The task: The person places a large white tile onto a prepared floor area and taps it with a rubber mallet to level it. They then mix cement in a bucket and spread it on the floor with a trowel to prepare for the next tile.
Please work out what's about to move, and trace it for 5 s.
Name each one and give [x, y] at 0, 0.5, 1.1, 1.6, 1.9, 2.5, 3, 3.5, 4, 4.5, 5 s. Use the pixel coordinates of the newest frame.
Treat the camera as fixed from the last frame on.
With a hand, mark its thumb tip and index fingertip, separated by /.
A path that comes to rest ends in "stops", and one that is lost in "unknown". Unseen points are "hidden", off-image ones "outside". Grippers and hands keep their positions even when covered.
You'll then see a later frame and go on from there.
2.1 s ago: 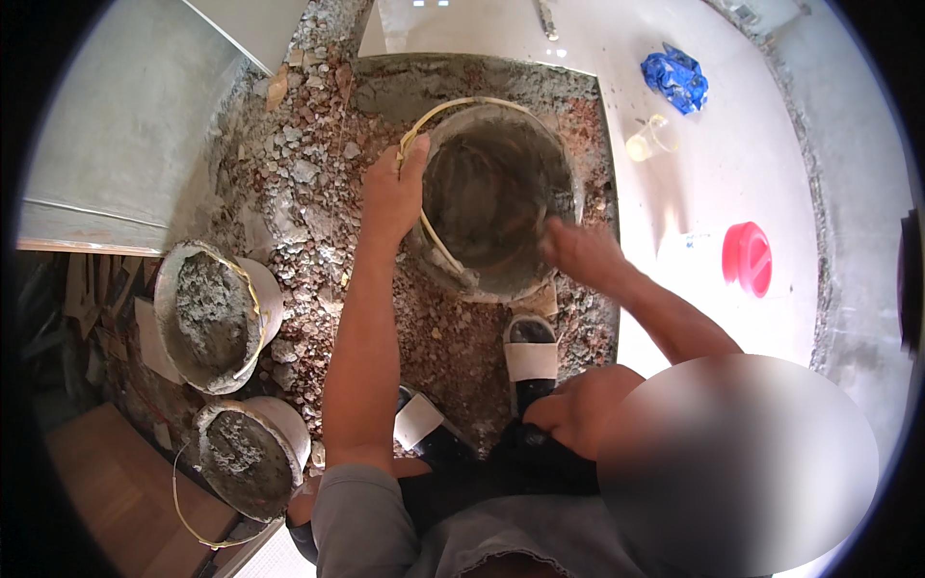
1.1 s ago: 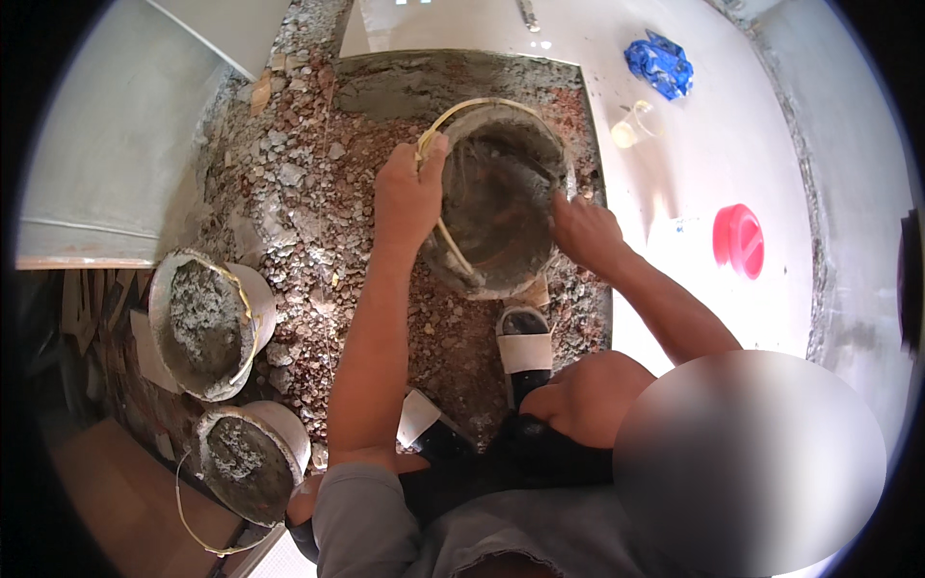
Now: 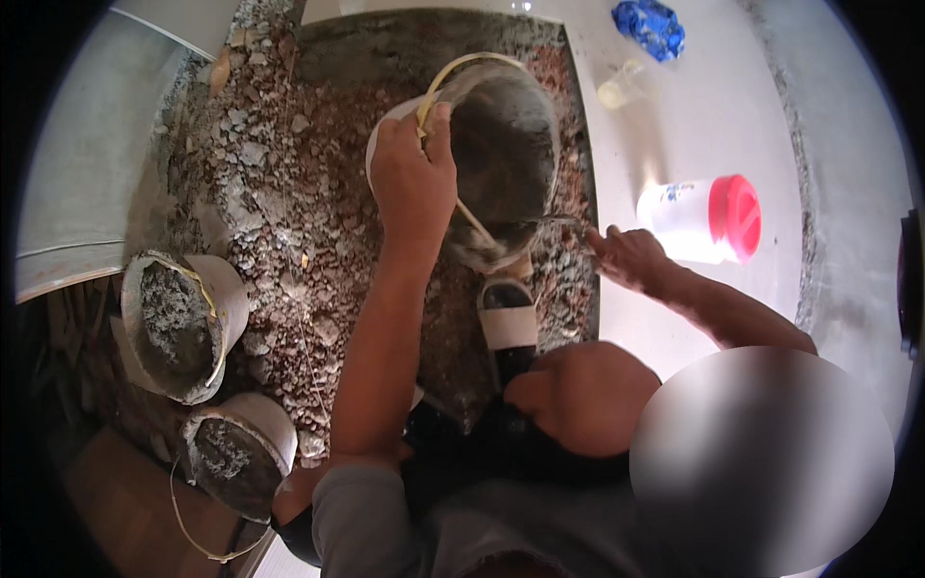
white mortar bucket with yellow handle: [474, 162] [468, 153] [462, 144] [466, 144] [453, 142] [447, 147] [465, 140] [472, 149] [469, 155] [434, 136] [425, 141]
steel trowel with wooden handle: [538, 220] [547, 160] [541, 143] [542, 162] [465, 64] [428, 80] [552, 131] [535, 167] [523, 225] [506, 182] [585, 218]
left hand: [445, 111]/[427, 127] [446, 97]/[437, 111] [436, 79]/[431, 100] [416, 79]/[409, 96] [369, 81]/[371, 99] [357, 83]/[362, 96] [412, 72]/[410, 91] [436, 85]/[432, 101] [423, 101]/[422, 113] [325, 80]/[335, 98] [307, 87]/[316, 101]
right hand: [596, 257]/[595, 236] [586, 191]/[585, 177] [566, 164]/[578, 154] [566, 171]/[582, 170] [496, 77]/[504, 70] [478, 87]/[498, 84] [564, 171]/[579, 162] [550, 187]/[566, 184] [555, 235]/[564, 224] [549, 231]/[561, 219] [591, 278]/[589, 271]

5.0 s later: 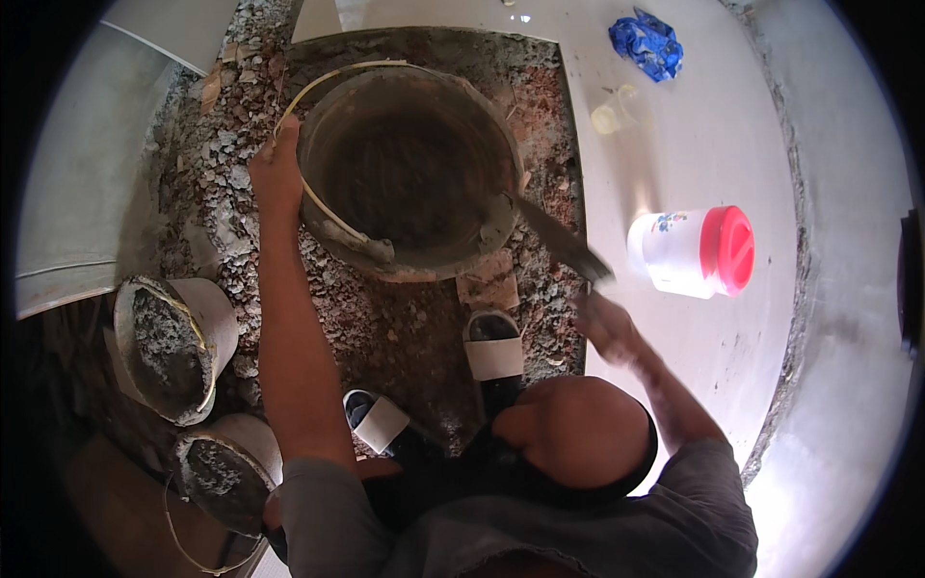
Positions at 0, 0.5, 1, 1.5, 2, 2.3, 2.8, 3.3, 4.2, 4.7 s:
white mortar bucket with yellow handle: [410, 173] [415, 175] [407, 176] [413, 173] [560, 253] [683, 435] [675, 455] [674, 449] [671, 451] [670, 476]
steel trowel with wooden handle: [572, 251] [588, 242] [471, 202] [624, 267] [666, 255] [751, 427] [711, 467] [683, 488] [666, 491] hidden
left hand: [291, 118]/[301, 130] [308, 109]/[319, 122] [301, 114]/[313, 125] [286, 129]/[277, 139] [644, 430]/[614, 407] [644, 549]/[629, 523] outside [456, 570]/[432, 555] outside/[384, 571] [259, 372]/[234, 366]
right hand: [577, 313]/[575, 306] [632, 319]/[636, 306] [543, 237]/[558, 237] [608, 352]/[613, 349] [677, 400]/[634, 379] [716, 516]/[707, 516] [690, 507]/[690, 511] [678, 523]/[676, 528] [683, 493]/[681, 502] [498, 481]/[498, 467]

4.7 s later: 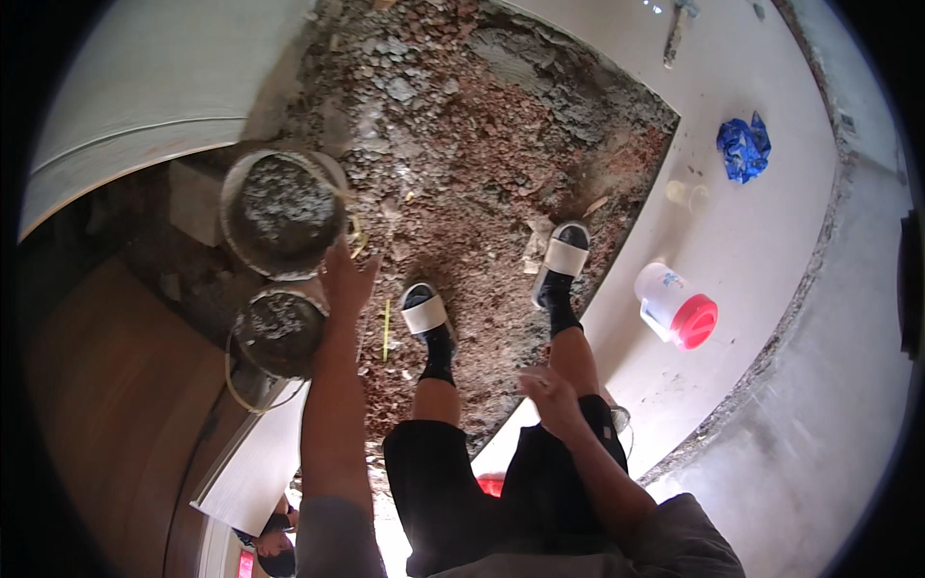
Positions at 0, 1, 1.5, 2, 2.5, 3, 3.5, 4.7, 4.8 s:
white mortar bucket with orange-stained rim: [285, 211] [595, 244] [581, 162] [578, 181] [613, 156] [623, 149] [662, 251] [391, 451] [391, 451]
left hand: [373, 256]/[345, 242] [681, 368]/[655, 416] [522, 149]/[518, 169] [500, 177]/[498, 200] [564, 148]/[565, 175] [582, 164]/[582, 188] [648, 391]/[636, 372] [282, 419]/[277, 411] [267, 407]/[265, 392]
right hand: [525, 380]/[523, 373] [640, 250]/[620, 244] [598, 199]/[627, 178] [669, 169]/[667, 169] [692, 135]/[689, 137] [699, 138]/[688, 140] [726, 201]/[700, 207] [549, 424]/[561, 411] [551, 427]/[563, 416]

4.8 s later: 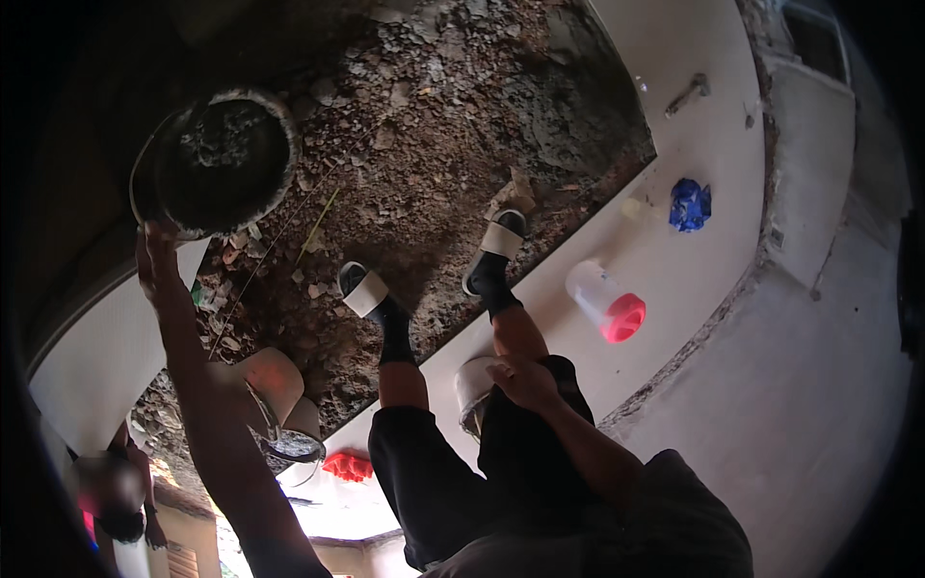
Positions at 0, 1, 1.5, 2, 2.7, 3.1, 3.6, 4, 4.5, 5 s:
white mortar bucket with orange-stained side: [224, 162] [233, 156] [529, 312] [548, 178] [605, 238] [573, 221] [601, 293] [284, 425] [233, 408] [234, 403]
left hand: [153, 248]/[155, 234] [232, 151]/[215, 176] [642, 505]/[597, 510] [488, 167]/[463, 190] [520, 202]/[501, 196] [508, 189]/[490, 192] [555, 363]/[526, 340] [301, 499]/[298, 504] [247, 405]/[242, 413] [244, 423]/[236, 428]
right hand: [491, 372]/[500, 366] [529, 357]/[538, 345] [538, 252]/[511, 251] [543, 212]/[573, 211] [670, 289]/[658, 278] [604, 274]/[596, 266] [625, 307]/[604, 300] [485, 323]/[470, 327] [488, 372]/[487, 374] [474, 385]/[477, 381]

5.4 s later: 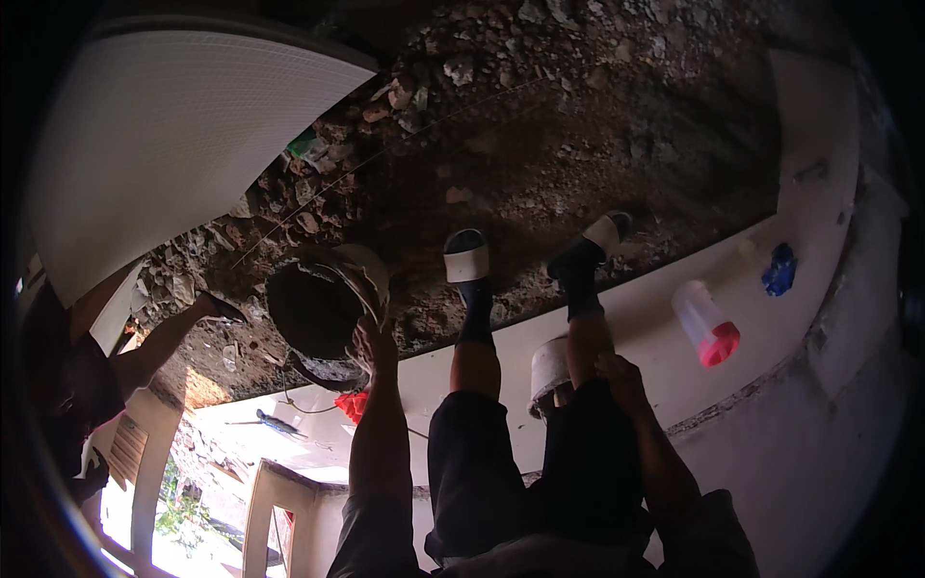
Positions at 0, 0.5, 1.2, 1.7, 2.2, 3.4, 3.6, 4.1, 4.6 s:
steel trowel with wooden handle: [561, 406] [561, 406] [561, 406] [561, 406] [538, 398] [555, 264] [562, 259] [557, 255] [596, 275]
left hand: [390, 325]/[364, 319] [430, 343]/[397, 324] [829, 56]/outside unknown
right hand: [604, 366]/[598, 364] [594, 366]/[594, 341] [676, 365]/[653, 361] [650, 283]/[617, 286] [525, 407]/[521, 409] [513, 272]/[505, 281] [515, 246]/[508, 252] [526, 240]/[510, 240] [574, 270]/[557, 275]

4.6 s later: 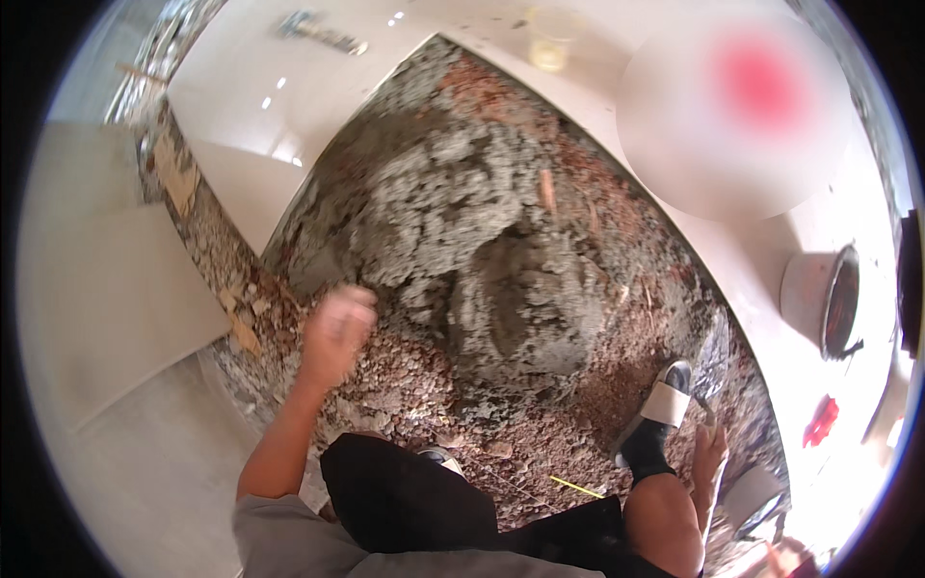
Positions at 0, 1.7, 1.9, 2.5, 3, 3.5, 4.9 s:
steel trowel with wooden handle: [711, 370] [518, 305] [560, 231] [523, 169] [489, 158] [551, 167] [620, 263]
left hand: [361, 320]/[363, 306] [285, 325]/[268, 335] [283, 322]/[268, 331] [287, 320]/[268, 328] [289, 319]/[269, 328] [287, 320]/[269, 329] [281, 318]/[265, 327]
right hand: [704, 425]/[710, 421] [606, 366]/[635, 365] [626, 293]/[653, 302] [590, 212]/[623, 224] [550, 185]/[576, 219] [600, 196]/[622, 223] [648, 322]/[660, 333]

